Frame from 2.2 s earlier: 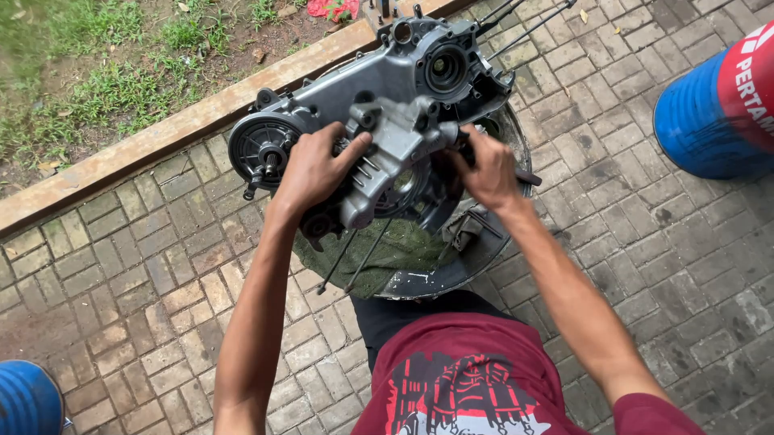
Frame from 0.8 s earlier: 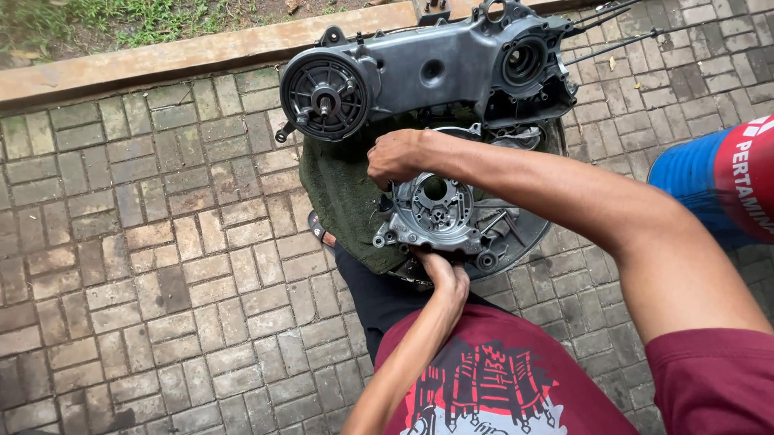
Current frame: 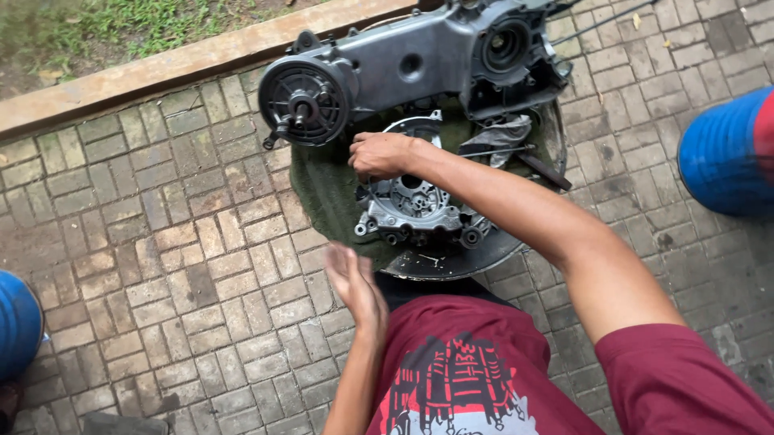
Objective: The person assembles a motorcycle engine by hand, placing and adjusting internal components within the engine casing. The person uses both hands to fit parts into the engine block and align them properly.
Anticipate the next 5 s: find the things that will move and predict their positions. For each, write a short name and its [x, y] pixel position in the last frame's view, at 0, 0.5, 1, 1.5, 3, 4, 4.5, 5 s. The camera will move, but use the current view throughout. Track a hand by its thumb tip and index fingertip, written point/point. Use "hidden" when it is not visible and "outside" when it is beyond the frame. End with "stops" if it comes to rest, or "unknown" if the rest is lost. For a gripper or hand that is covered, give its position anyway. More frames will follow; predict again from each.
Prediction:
small silver crankcase half with long studs: [411, 191] [408, 185] [407, 182] [399, 176] [398, 176] [398, 179] [402, 177] [407, 174]
small thin metal scraper blade: hidden hidden [523, 215] [439, 216] [419, 215] [401, 214] [386, 201] [379, 195]
left hand: [350, 247]/[328, 247] [381, 171]/[358, 160] [369, 174]/[356, 154] [367, 173]/[342, 137] [398, 214]/[394, 208] [349, 197]/[362, 182] [388, 222]/[372, 197] [389, 223]/[374, 199]
right hand: [367, 179]/[372, 177] [555, 183]/[555, 179] [521, 221]/[527, 212] [435, 221]/[438, 215] [418, 218]/[417, 219] [404, 216]/[402, 214] [385, 205]/[390, 202] [376, 200]/[381, 196]

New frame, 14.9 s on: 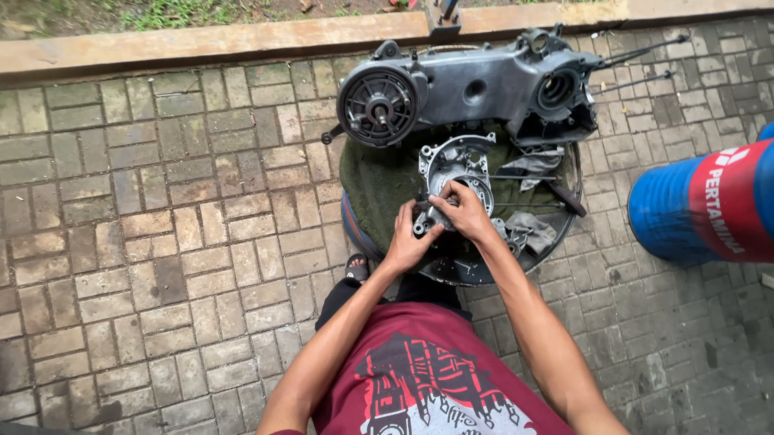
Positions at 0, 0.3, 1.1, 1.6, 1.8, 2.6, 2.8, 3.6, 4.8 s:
small thin metal scraper blade: [435, 197] [435, 200] [435, 209] [440, 209] [434, 208] [445, 211] [432, 207] [442, 211] [439, 193]
right hand: [431, 198]/[438, 200] [430, 204]/[441, 206] [432, 214]/[443, 213] [437, 217]/[450, 214] [429, 214]/[442, 212] [445, 218]/[451, 215] [430, 215]/[438, 210] [439, 217]/[448, 214] [438, 199]/[446, 196]

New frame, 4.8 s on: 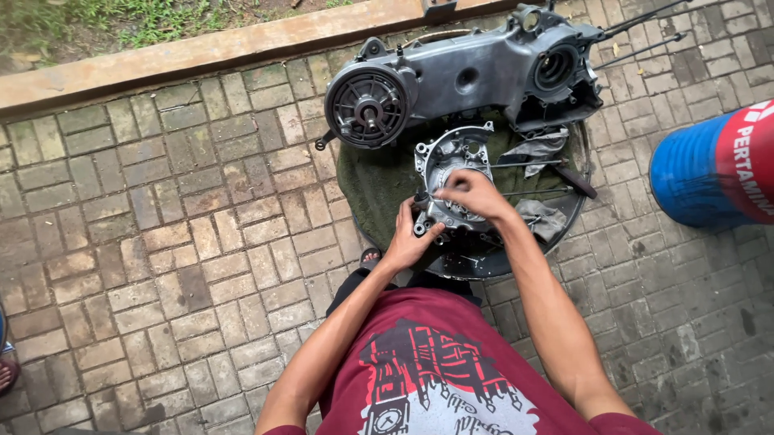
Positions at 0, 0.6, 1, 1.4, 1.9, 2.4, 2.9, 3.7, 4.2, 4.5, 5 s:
small thin metal scraper blade: [438, 191] [449, 212] [434, 201] [440, 209] [435, 197] [445, 187] [453, 203] [435, 204] [444, 208] [453, 194] [440, 204]
right hand: [437, 197]/[445, 193] [451, 214]/[452, 211] [429, 206]/[437, 206] [435, 215]/[442, 207] [432, 204]/[441, 203] [441, 187]/[448, 188] [459, 221]/[452, 199] [438, 227]/[432, 201] [454, 237]/[443, 210] [455, 219]/[449, 191] [453, 229]/[441, 207]

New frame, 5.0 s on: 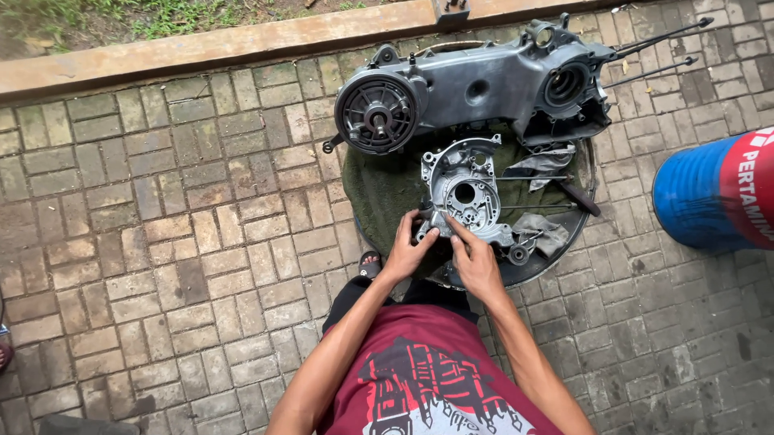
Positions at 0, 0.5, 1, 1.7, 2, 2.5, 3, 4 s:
small thin metal scraper blade: [444, 215] [439, 205] [436, 208] [437, 208] [432, 226] [442, 219] stops
left hand: [437, 231]/[421, 213] [433, 232]/[423, 213] [435, 230]/[421, 212] [437, 231]/[425, 213] [433, 232]/[422, 213] [442, 238]/[423, 213] [453, 241]/[424, 215] [455, 238]/[426, 219]
right hand: [456, 241]/[444, 218] [439, 230]/[437, 205] [439, 237]/[434, 205] [442, 246]/[434, 204] [444, 266]/[433, 229] [457, 240]/[446, 227] [469, 234]/[445, 224] [468, 231]/[444, 224]

